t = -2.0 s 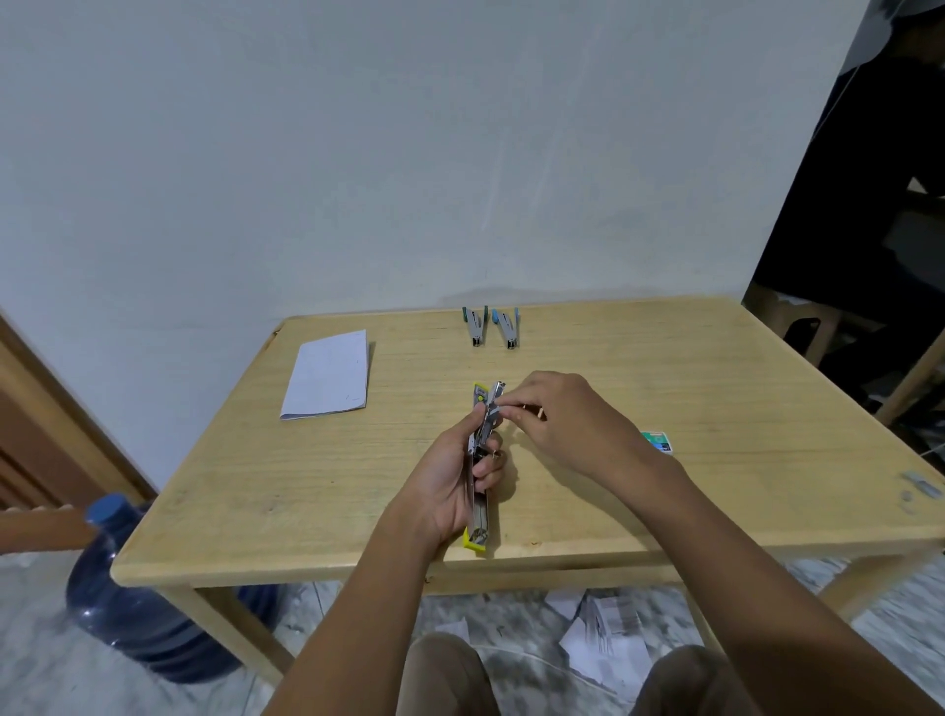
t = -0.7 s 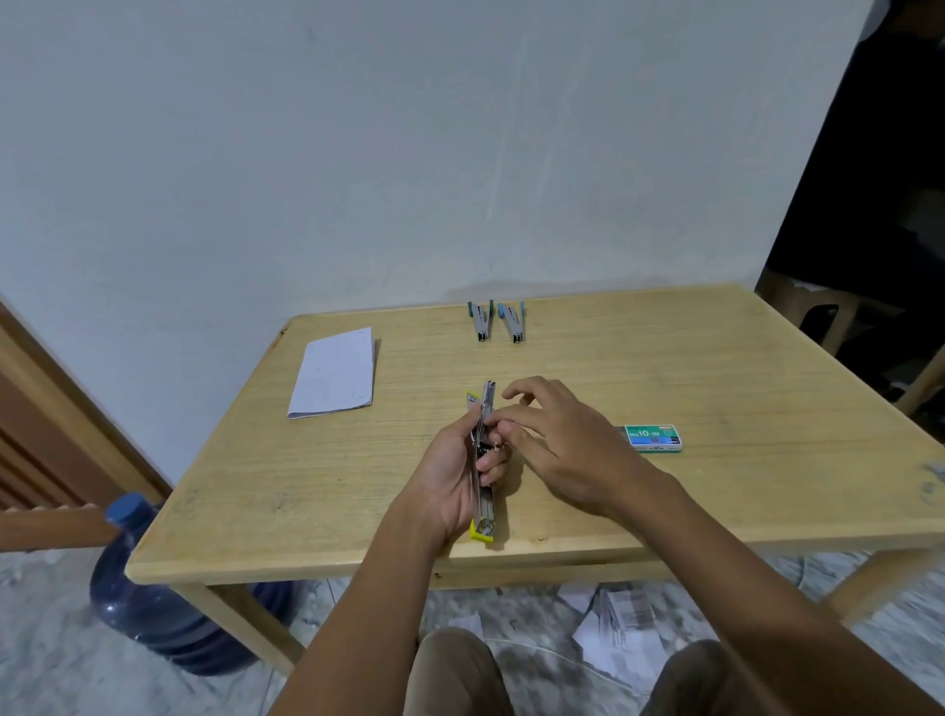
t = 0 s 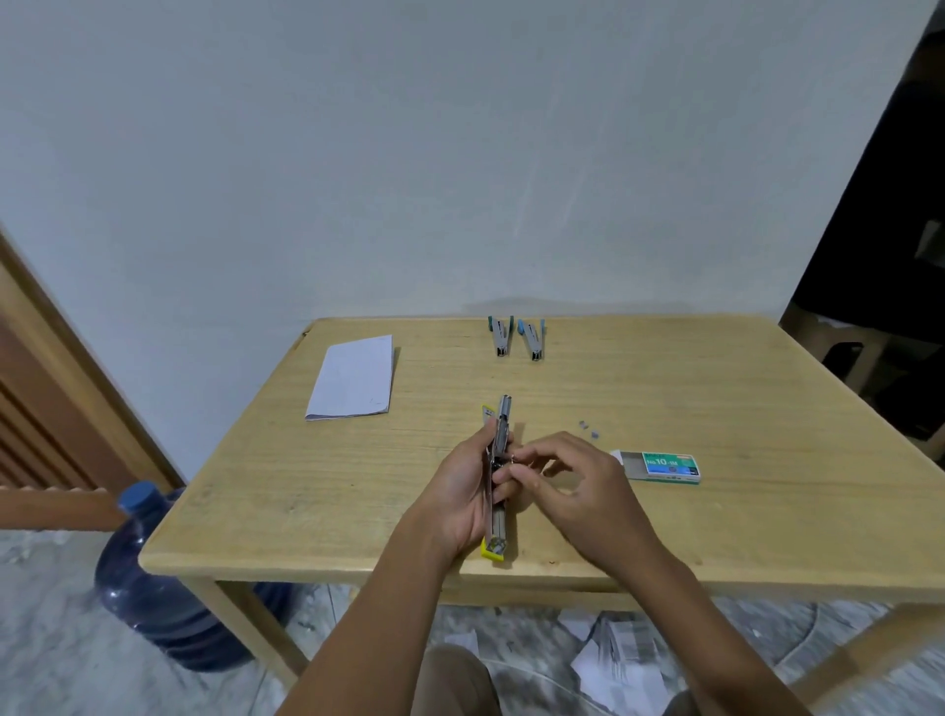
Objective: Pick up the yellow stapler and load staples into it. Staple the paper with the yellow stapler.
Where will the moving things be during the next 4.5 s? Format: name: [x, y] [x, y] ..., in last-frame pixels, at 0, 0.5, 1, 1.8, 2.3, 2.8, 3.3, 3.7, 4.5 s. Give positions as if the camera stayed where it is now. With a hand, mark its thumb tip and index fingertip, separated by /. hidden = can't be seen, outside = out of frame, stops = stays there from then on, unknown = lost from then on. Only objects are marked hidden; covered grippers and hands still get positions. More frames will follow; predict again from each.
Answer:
yellow stapler: [496, 480] [495, 482] [494, 481] [537, 446] [541, 476] [504, 484] [504, 438] [514, 402] [557, 376]
folded white paper: [353, 378] [353, 378] [353, 378] [353, 378] [353, 378] [353, 378] [353, 378] [363, 373] [472, 382]
left hand: [497, 417]/[517, 445] [500, 419]/[524, 436] [501, 418]/[529, 435] [524, 426]/[559, 456] [533, 441]/[584, 493] [496, 449]/[535, 490] [373, 384]/[369, 397] [363, 392]/[323, 387] [441, 389]/[451, 357]
right hand: [513, 471]/[513, 459] [502, 421]/[494, 422] [508, 421]/[498, 422] [567, 429]/[552, 408] [543, 401]/[493, 445] [487, 419]/[463, 449] [479, 375]/[470, 404] [478, 345]/[481, 366] [509, 372]/[507, 368]

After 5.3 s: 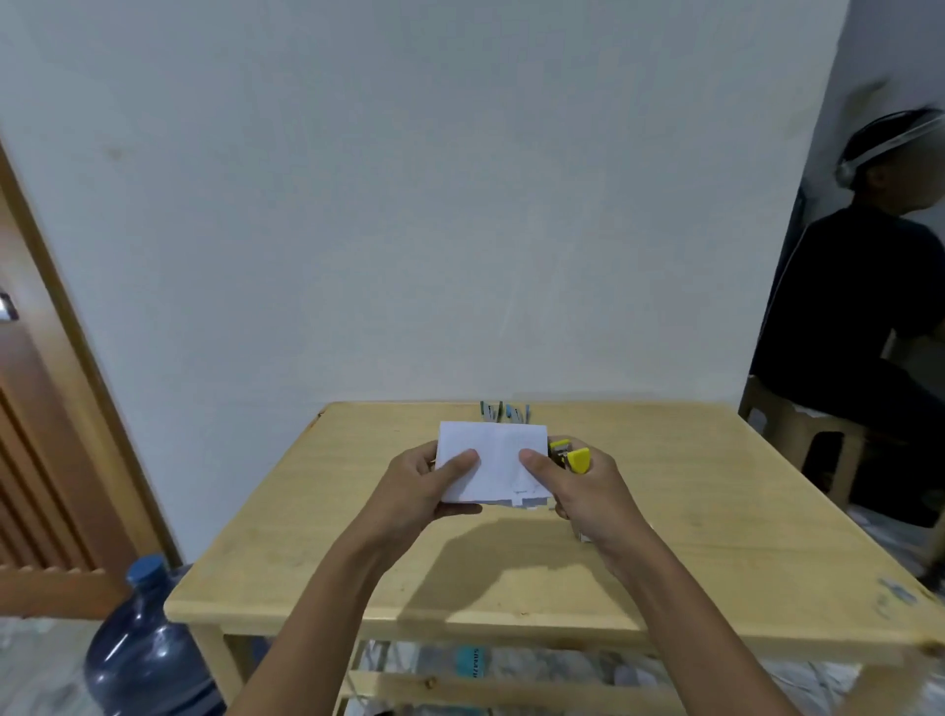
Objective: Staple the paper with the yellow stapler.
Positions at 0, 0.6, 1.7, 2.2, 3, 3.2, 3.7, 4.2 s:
yellow stapler: [570, 462] [549, 478] [505, 540] [501, 544] [511, 533] [517, 533] [519, 533] [527, 497]
folded white paper: [493, 462] [480, 459] [459, 446] [466, 451] [475, 453] [476, 453] [468, 454] [440, 457]
left hand: [475, 449]/[484, 451] [454, 460]/[460, 470] [476, 487]/[472, 496] [482, 487]/[487, 508] [486, 486]/[493, 504] [477, 485]/[489, 494] [467, 483]/[477, 497] [431, 481]/[435, 477]
right hand: [529, 451]/[526, 452] [503, 453]/[501, 459] [485, 481]/[484, 507] [481, 487]/[480, 505] [483, 479]/[475, 490] [486, 477]/[477, 485] [502, 467]/[483, 489] [495, 480]/[494, 475]

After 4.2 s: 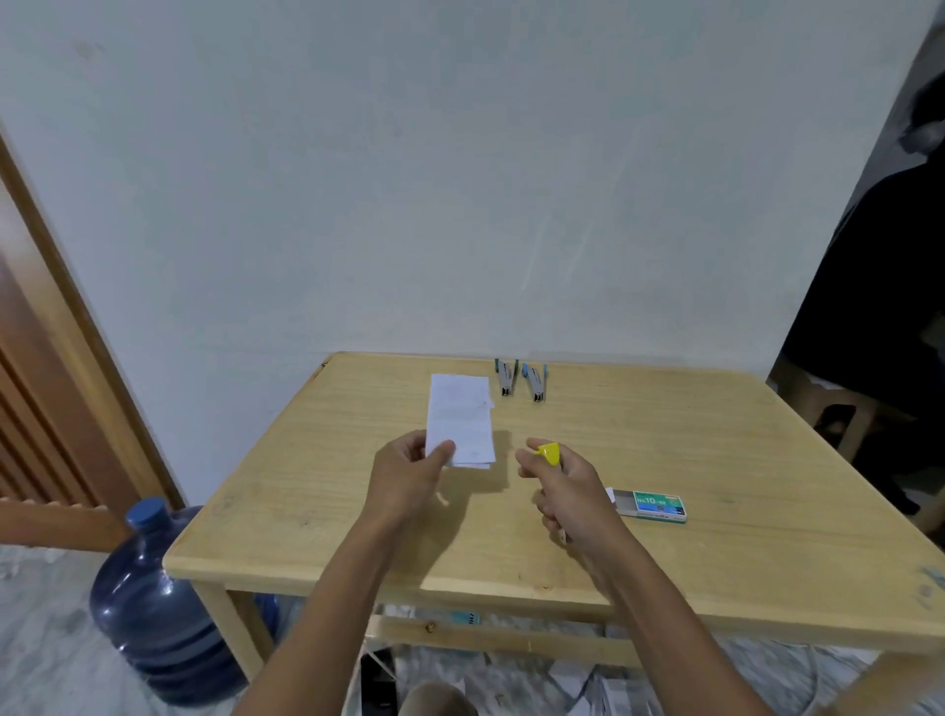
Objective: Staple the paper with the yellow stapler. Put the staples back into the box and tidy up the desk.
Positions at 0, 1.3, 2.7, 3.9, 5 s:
yellow stapler: [551, 465] [477, 413] [470, 372] stops
folded white paper: [461, 419] [375, 398] [374, 389] [377, 398] [377, 398]
left hand: [448, 443]/[452, 439] [385, 423]/[384, 415] [393, 419]/[387, 416] [621, 504]/[625, 494] [622, 482]/[619, 486]
right hand: [520, 447]/[517, 441] [477, 432]/[479, 415] [553, 440]/[547, 433] [662, 516]/[656, 490] [668, 514]/[665, 477]

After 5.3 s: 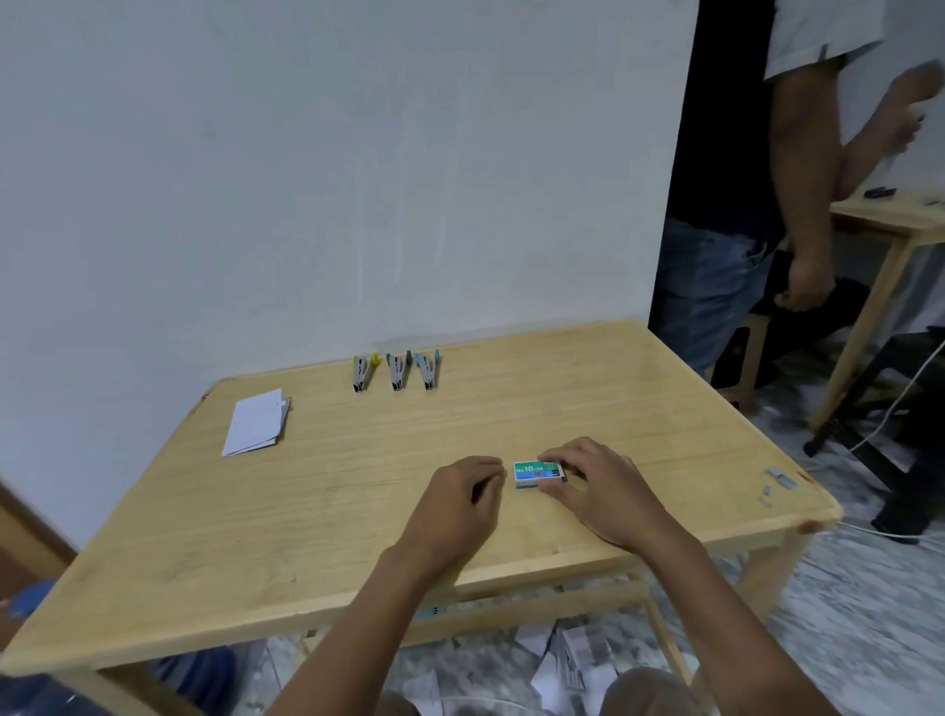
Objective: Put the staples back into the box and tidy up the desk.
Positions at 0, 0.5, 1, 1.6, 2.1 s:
left hand: [496, 473]/[507, 462] [415, 424]/[406, 407] [408, 428]/[399, 423] [407, 430]/[395, 429] [417, 452]/[407, 446]
right hand: [540, 474]/[536, 447] [488, 421]/[488, 407] [429, 385]/[431, 377] [443, 392]/[448, 382] [497, 464]/[500, 451]

